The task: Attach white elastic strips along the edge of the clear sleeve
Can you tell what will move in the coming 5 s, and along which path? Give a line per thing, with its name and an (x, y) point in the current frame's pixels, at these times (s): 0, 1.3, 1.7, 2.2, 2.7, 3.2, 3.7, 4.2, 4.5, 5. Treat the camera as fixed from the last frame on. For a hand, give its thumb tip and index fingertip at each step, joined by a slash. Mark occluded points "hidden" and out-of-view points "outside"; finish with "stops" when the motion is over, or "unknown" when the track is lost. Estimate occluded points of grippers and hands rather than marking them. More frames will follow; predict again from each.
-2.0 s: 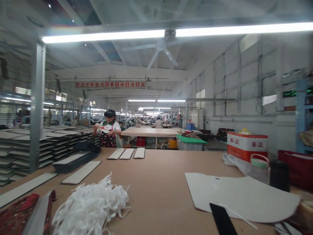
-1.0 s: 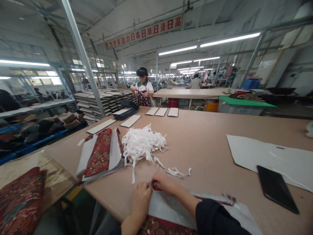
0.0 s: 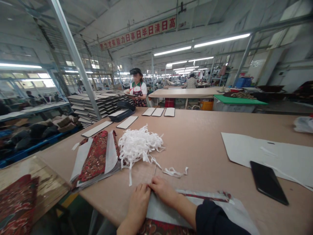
white elastic strip: (175, 172) (175, 172) (175, 172) (175, 172) (175, 172) (176, 168) (205, 156) (180, 171) (170, 166) (183, 164)
floral fabric panel with translucent sleeve edge: hidden (184, 216) (190, 216) (199, 222) (186, 212) (184, 221) stops
right hand: (150, 191)/(149, 191) (200, 199)/(195, 197) (201, 211)/(196, 207) (224, 205)/(218, 196) (160, 198)/(148, 188) (170, 167)/(169, 168) (208, 142)/(207, 143) (181, 171)/(180, 171) (190, 170)/(187, 167) (190, 166)/(190, 166)

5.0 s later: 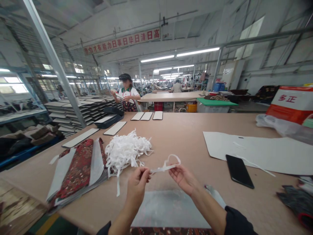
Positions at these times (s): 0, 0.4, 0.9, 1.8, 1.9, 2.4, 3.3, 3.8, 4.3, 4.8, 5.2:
white elastic strip: (169, 164) (164, 181) (169, 196) (160, 192) (163, 193) (162, 193) (168, 192) (172, 191) stops
left hand: (148, 170)/(149, 172) (133, 179)/(132, 181) (136, 195)/(137, 198) (136, 193)/(137, 196) (137, 195)/(138, 198) (136, 197)/(137, 200) (142, 199)/(146, 195) (144, 202)/(155, 195) (145, 202)/(156, 194) (145, 201)/(156, 195) (171, 201)/(173, 196)
right hand: (175, 165)/(176, 165) (195, 170)/(194, 167) (207, 187)/(205, 184) (180, 188)/(181, 194) (185, 189)/(186, 196) (184, 192)/(187, 198) (184, 191)/(186, 195) (185, 191)/(186, 195) (182, 187)/(184, 194) (185, 191)/(187, 195) (184, 191)/(187, 193)

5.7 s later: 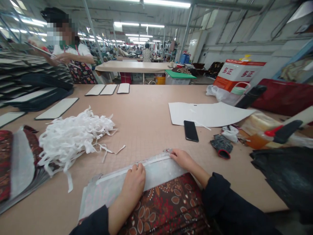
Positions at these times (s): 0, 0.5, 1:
left hand: (140, 175)/(143, 170) (146, 171)/(153, 162) (146, 171)/(152, 162)

